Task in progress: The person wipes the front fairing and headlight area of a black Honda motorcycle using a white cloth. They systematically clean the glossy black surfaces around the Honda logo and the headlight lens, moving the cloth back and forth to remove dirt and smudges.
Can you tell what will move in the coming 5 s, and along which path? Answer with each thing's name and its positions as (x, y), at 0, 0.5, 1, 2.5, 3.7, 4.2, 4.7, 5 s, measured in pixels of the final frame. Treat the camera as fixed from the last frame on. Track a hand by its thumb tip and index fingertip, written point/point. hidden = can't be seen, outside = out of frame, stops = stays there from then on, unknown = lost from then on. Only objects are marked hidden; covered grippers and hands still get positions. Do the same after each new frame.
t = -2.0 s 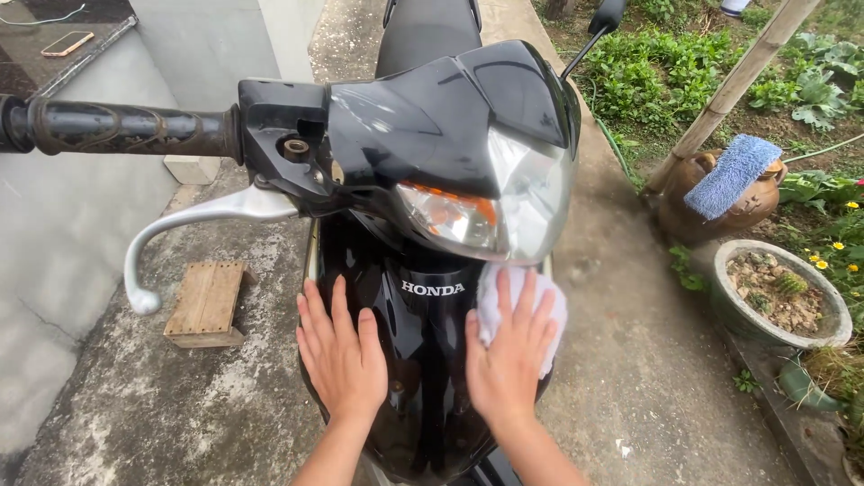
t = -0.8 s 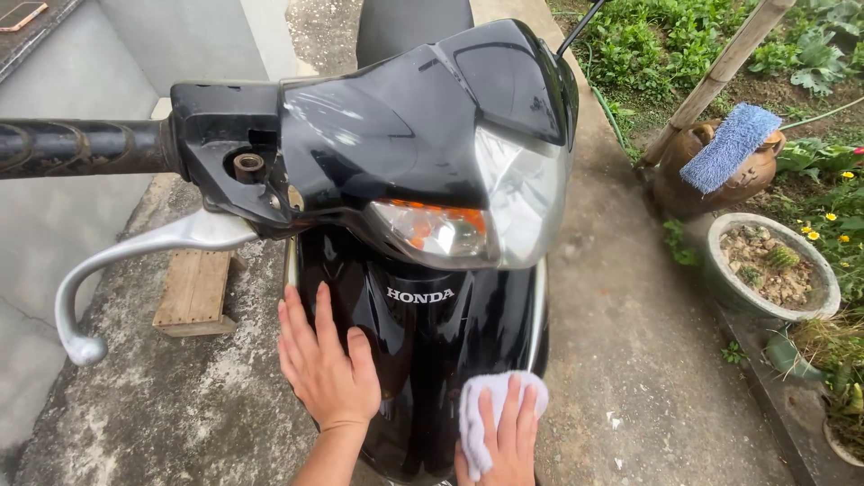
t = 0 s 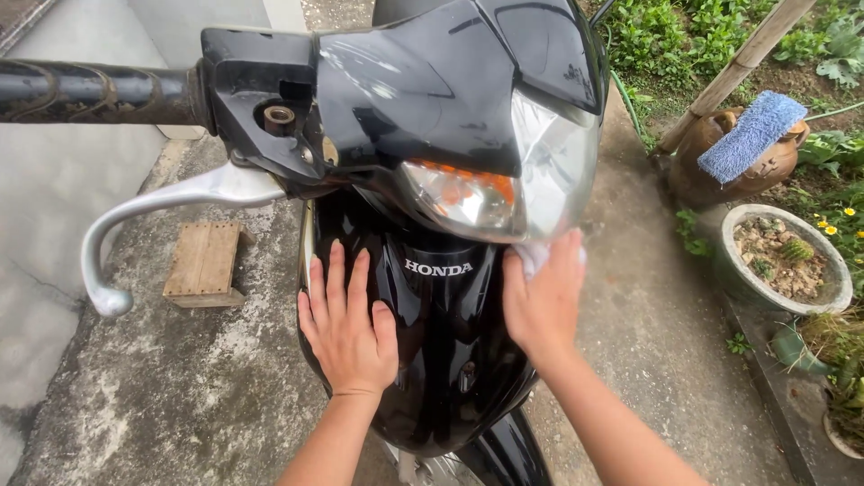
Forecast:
white cloth: (543, 257) (554, 259) (569, 256) (518, 268) (527, 370) (540, 303) (527, 291) (527, 277)
right hand: (511, 282)/(538, 243) (535, 280)/(558, 236) (545, 263)/(573, 215) (472, 285)/(494, 232) (501, 376)/(521, 343) (506, 335)/(523, 274) (494, 317)/(507, 269) (504, 307)/(509, 260)

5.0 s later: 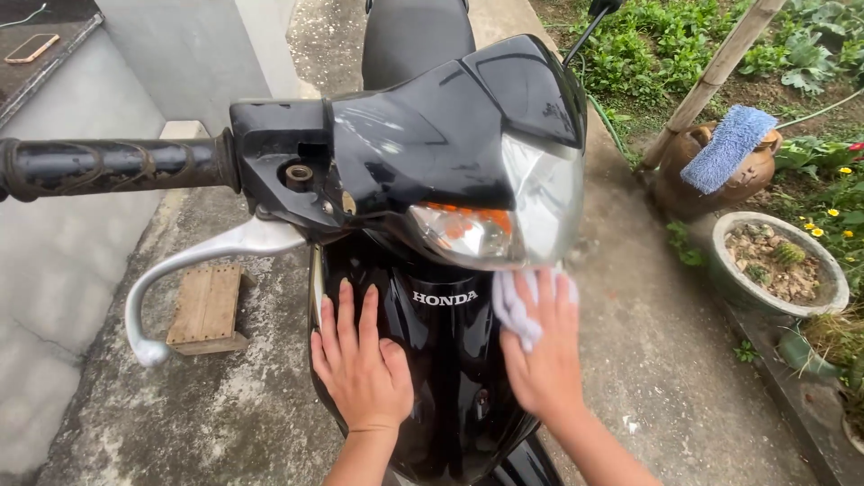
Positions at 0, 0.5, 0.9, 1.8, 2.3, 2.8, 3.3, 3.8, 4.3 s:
white cloth: (532, 302) (544, 318) (542, 385) (530, 413) (541, 413) (540, 384) (555, 381) (554, 365) (535, 325)
left hand: (389, 348)/(375, 292) (418, 341)/(409, 283) stops
right hand: (512, 334)/(513, 288) (523, 344)/(527, 289) (523, 401)/(530, 348) (506, 430)/(525, 380) (522, 427)/(555, 374) (516, 398)/(534, 345) (543, 391)/(582, 348) (543, 373)/(569, 332) (520, 364)/(514, 311)

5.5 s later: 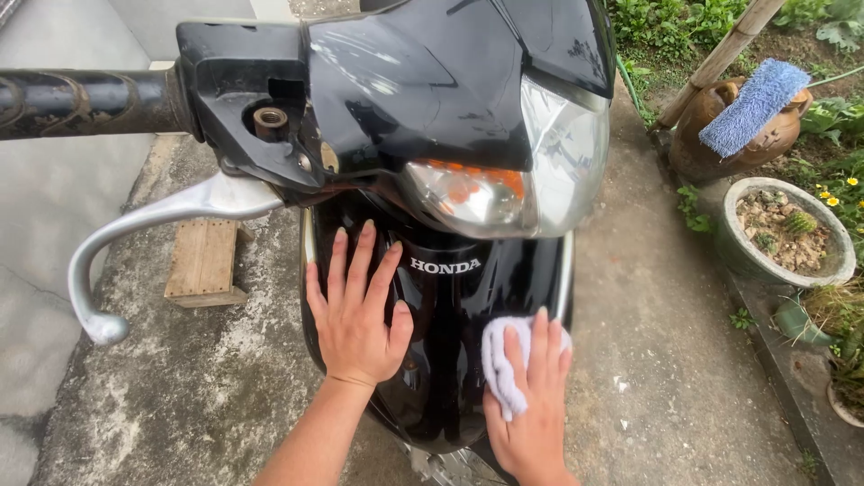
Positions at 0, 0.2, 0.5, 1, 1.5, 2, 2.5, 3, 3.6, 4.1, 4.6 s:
white cloth: (521, 358) (569, 362) (654, 266) (555, 251) (560, 241) (582, 234) (530, 264) (539, 255) (545, 275) (555, 253) (545, 248)
right hand: (498, 375)/(511, 319) (575, 341)/(571, 295) (620, 299)/(624, 255) (522, 271)/(543, 216) (541, 244)/(557, 192) (563, 253)/(565, 205) (490, 294)/(507, 232) (510, 279)/(511, 233) (515, 320)/(527, 256) (530, 272)/(551, 214) (519, 290)/(530, 236)

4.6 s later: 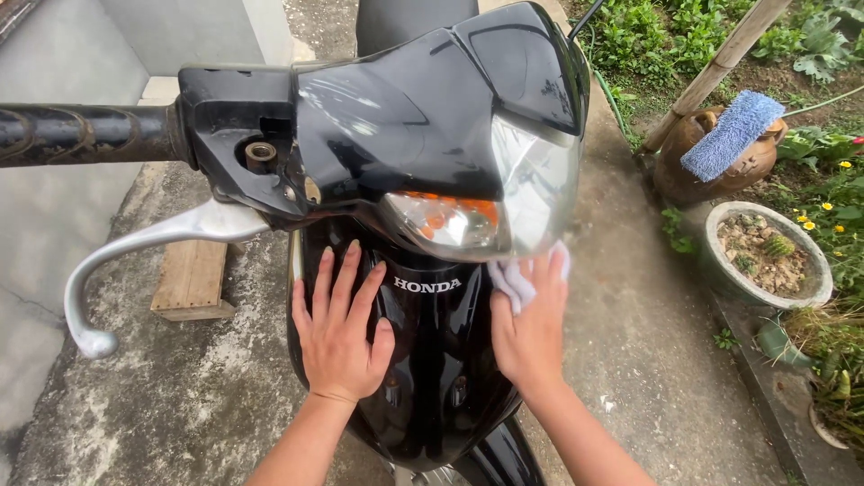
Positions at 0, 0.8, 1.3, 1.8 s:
white cloth: (527, 274) (479, 419) (488, 403) (500, 351)
right hand: (502, 314)/(512, 263) (466, 424)/(474, 390) (464, 418)/(487, 368) (470, 396)/(489, 330)

